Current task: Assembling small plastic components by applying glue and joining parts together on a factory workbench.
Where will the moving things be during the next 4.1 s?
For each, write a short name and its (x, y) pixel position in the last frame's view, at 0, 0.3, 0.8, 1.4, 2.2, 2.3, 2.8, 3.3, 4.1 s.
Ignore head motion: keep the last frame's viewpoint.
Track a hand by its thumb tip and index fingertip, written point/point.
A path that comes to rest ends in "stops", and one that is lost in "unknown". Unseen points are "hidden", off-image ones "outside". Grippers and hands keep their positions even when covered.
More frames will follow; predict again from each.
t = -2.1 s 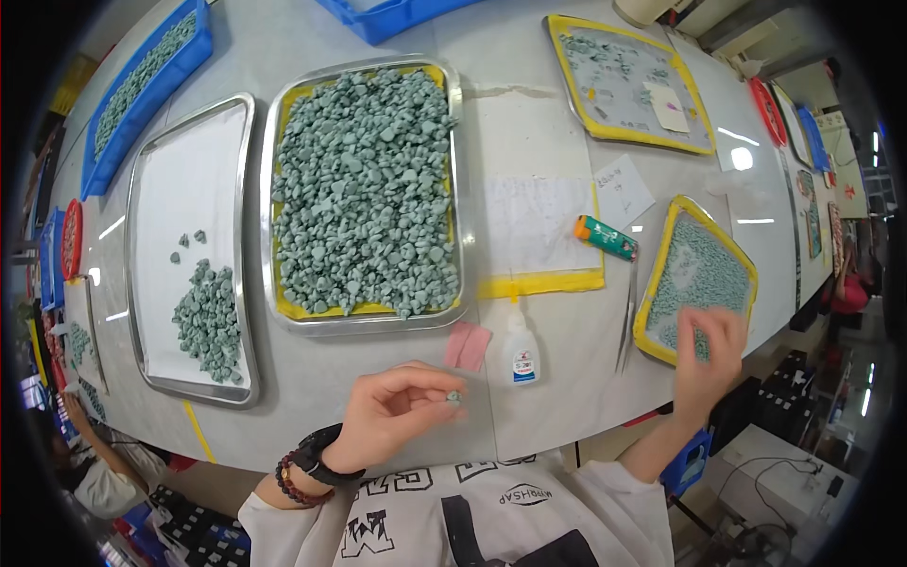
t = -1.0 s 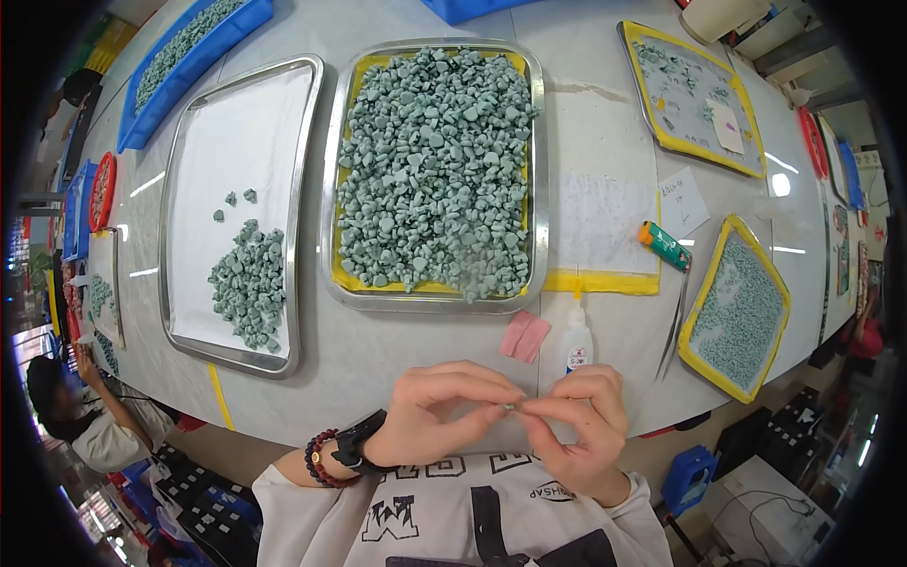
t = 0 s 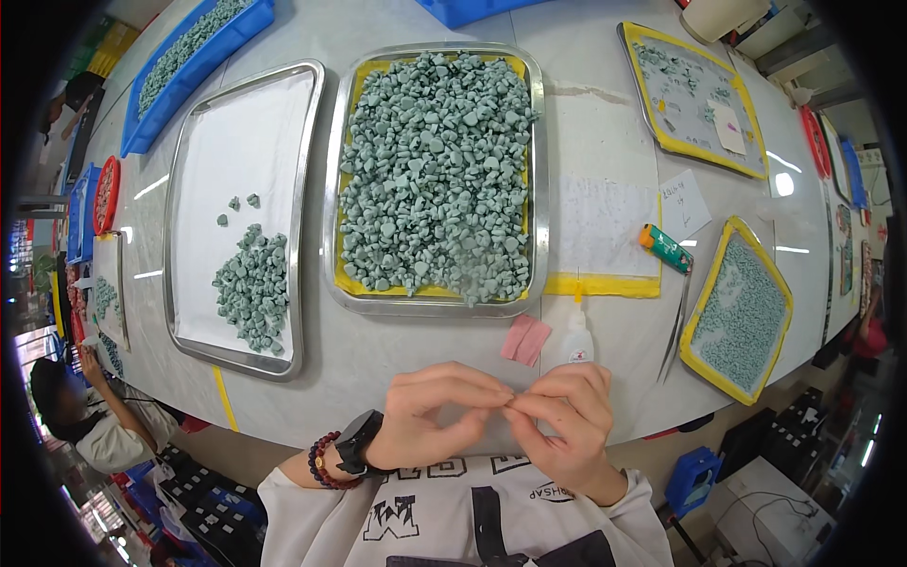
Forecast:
white glue bottle with yellow nozzle: (578, 342) (578, 342) (567, 373) (567, 437) (537, 440) (550, 439) (584, 447) (584, 440) (603, 442)
small gray-green plastic piece: hidden hidden hidden (523, 407) (508, 388) (507, 385) (508, 377) (509, 380) (498, 378)
left hand: (476, 409)/(501, 398) (321, 330)/(324, 305) (454, 302)/(466, 291) (498, 409)/(518, 395) (493, 400)/(516, 374) (492, 398)/(516, 373) (495, 389)/(512, 363) (498, 391)/(515, 365) (492, 392)/(505, 367)
right hand: (514, 406)/(520, 401) (563, 401)/(583, 368) (533, 394)/(565, 354) (518, 416)/(553, 421) (506, 417)/(529, 419) (509, 439)/(541, 424) (578, 480)/(545, 410) (574, 459)/(544, 403) (570, 458)/(562, 396)

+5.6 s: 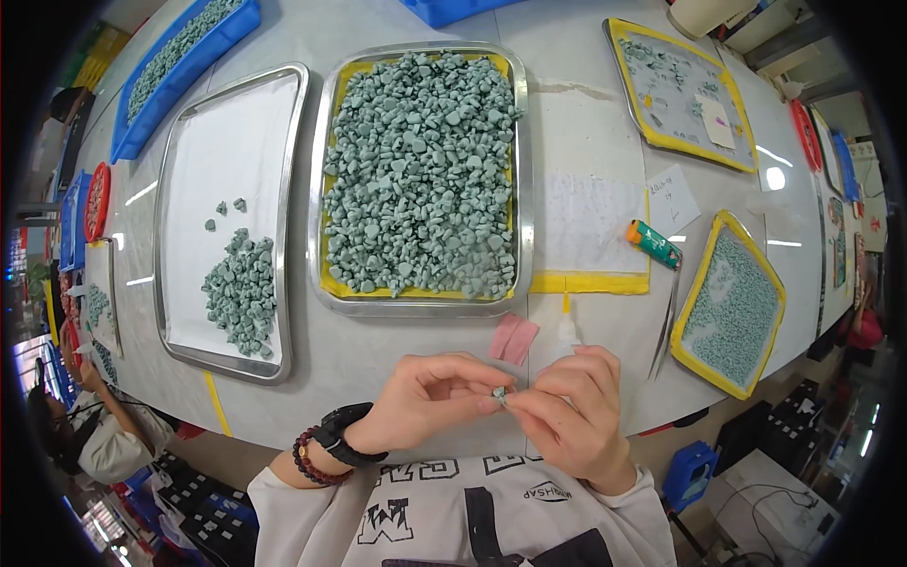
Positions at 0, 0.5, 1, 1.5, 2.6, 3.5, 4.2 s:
white glue bottle with yellow nozzle: (567, 335) (567, 335) (567, 335) (567, 335) (567, 335) (572, 394) (592, 457)
left hand: (486, 406)/(505, 382) (487, 403)/(505, 380) (485, 403)/(502, 384) (480, 404)/(502, 387) (322, 339)/(326, 320) (389, 300)/(383, 289) (478, 371)/(487, 352)
right hand: (518, 407)/(517, 401) (523, 404)/(514, 398) (514, 400)/(519, 395) (517, 400)/(522, 394) (552, 400)/(573, 368) (533, 394)/(563, 371) (547, 495)/(581, 419)

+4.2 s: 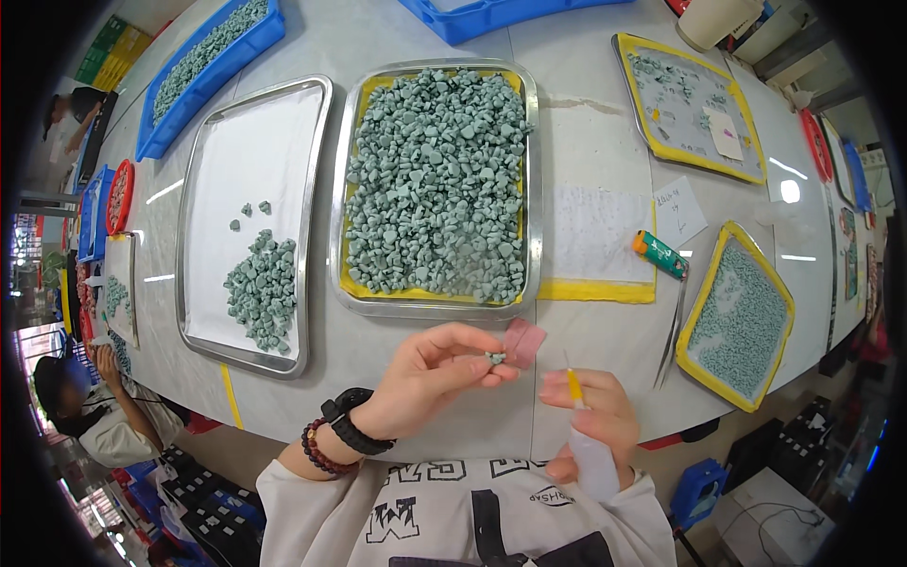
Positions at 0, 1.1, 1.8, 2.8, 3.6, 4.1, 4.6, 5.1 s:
white glue bottle with yellow nozzle: (591, 454) (570, 443) (571, 444) (578, 445) (577, 345) stops
small gray-green plastic piece: (496, 359) (505, 379) (505, 382) (508, 380) (500, 382) (502, 387) (503, 386) (512, 410)
left hand: (488, 371)/(497, 353) (495, 395)/(514, 365) (499, 399)/(514, 368) (499, 393)/(515, 366) (489, 395)/(504, 372) (493, 399)/(510, 376) (494, 398)/(512, 375) (502, 407)/(521, 396)
right hand: (548, 492)/(583, 418) (555, 474)/(539, 411) (556, 477)/(540, 411) (557, 468)/(549, 410) (710, 332)/(713, 327) (709, 334)/(714, 331) (710, 351)/(715, 345) (532, 406)/(532, 396)

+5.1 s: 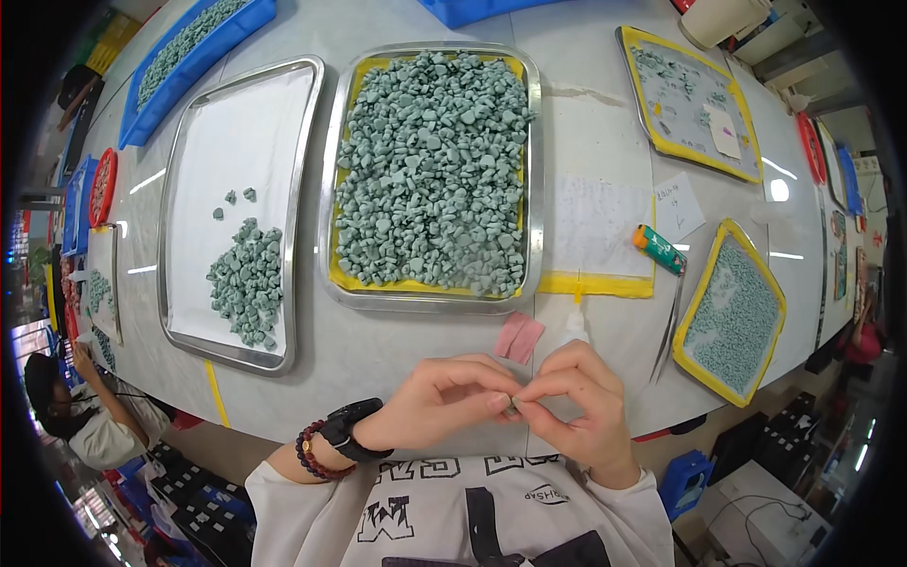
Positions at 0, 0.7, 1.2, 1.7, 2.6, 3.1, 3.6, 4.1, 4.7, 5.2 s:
white glue bottle with yellow nozzle: (575, 329) (575, 329) (575, 329) (575, 329) (575, 329) (575, 329) (575, 329) (575, 329) (575, 329) (617, 392)
small gray-green plastic piece: (510, 407) (510, 407) (510, 396) (510, 385) (511, 401) (508, 407) (502, 405) (497, 403) hidden hidden
left hand: (500, 404)/(519, 392) (500, 413)/(507, 407) (497, 398)/(501, 400) (494, 399)/(515, 370) (490, 408)/(505, 396) (494, 415)/(510, 400) (490, 407)/(510, 394) (488, 419)/(498, 397) (322, 291)/(328, 271) (348, 281)/(351, 255)
right hand: (530, 403)/(531, 393) (524, 410)/(526, 401) (518, 404)/(521, 396) (527, 403)/(530, 392) (520, 405)/(525, 397) (521, 408)/(528, 403) (525, 407)/(527, 401) (568, 406)/(575, 396) (571, 386)/(586, 336) (564, 396)/(616, 357)

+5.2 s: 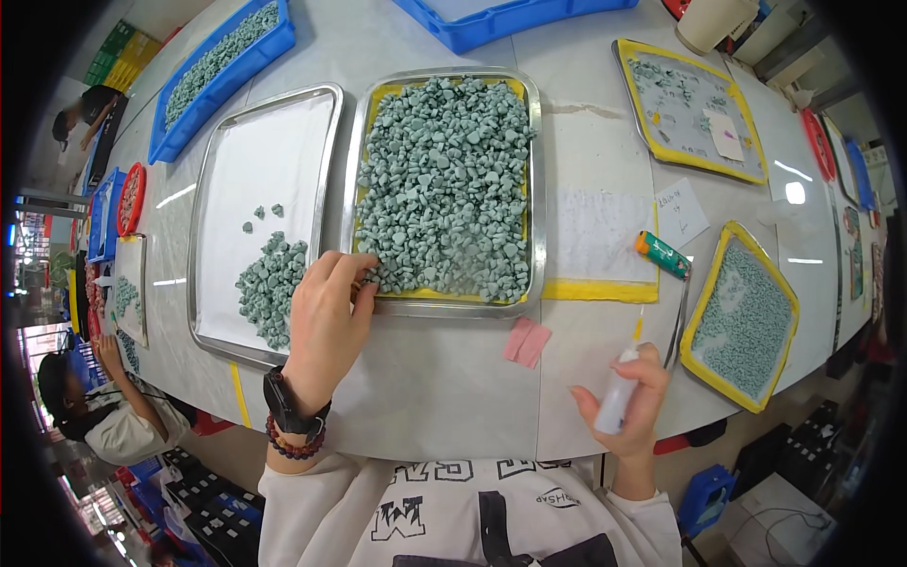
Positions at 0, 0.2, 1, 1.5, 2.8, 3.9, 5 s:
white glue bottle with yellow nozzle: (618, 391) (644, 399) (642, 395) (658, 423) (567, 429) (578, 375) (578, 351)
small gray-green plastic piece: hidden hidden hidden (434, 381) (505, 381) (493, 381) (508, 390)
left hand: (368, 289)/(370, 266) (365, 287)/(368, 264) (354, 291)/(363, 274) (426, 378)/(439, 357) (496, 394)/(509, 366) (489, 395)/(501, 374) (495, 401)/(510, 380)
right hand: (571, 399)/(620, 360) (595, 405)/(646, 361) (604, 408)/(640, 348) (617, 433)/(662, 371) (560, 449)/(532, 399) (560, 379)/(573, 348) (696, 369)/(702, 368)

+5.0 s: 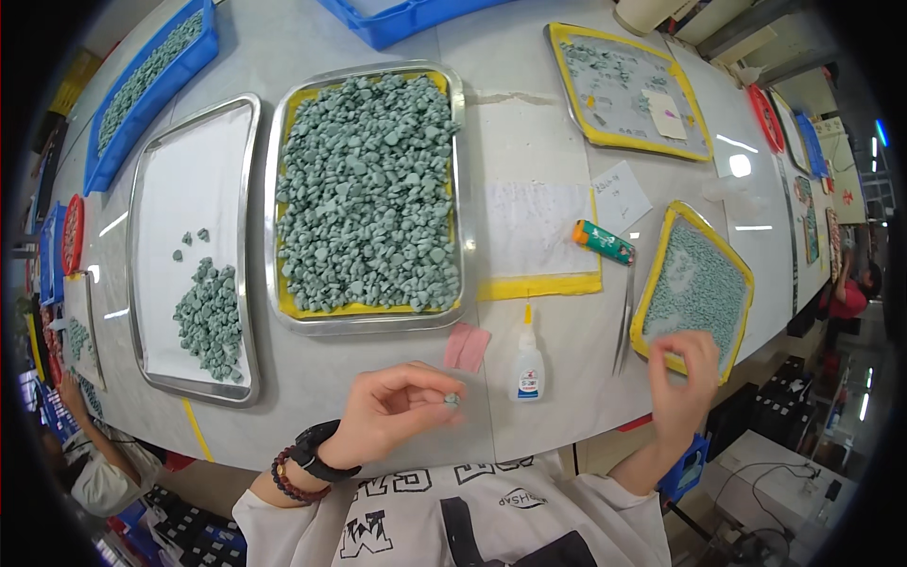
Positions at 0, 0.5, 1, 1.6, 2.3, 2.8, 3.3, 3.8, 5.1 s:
white glue bottle with yellow nozzle: (527, 367) (527, 367) (527, 367) (527, 367) (527, 367) (527, 367) (527, 367) (527, 367) (547, 424)
small gray-green plastic piece: (452, 400) (463, 418) (461, 415) (458, 412) (451, 414) (449, 408) (446, 398) hidden hidden
left hand: (441, 412)/(452, 389) (449, 429)/(472, 404) unknown
right hand: (649, 354)/(656, 352) (491, 404)/(483, 399) (483, 405)/(488, 401) (474, 417)/(478, 411) (470, 415)/(472, 408) (466, 412)/(468, 406) (468, 405)/(466, 399) outside (560, 471)/(515, 391)

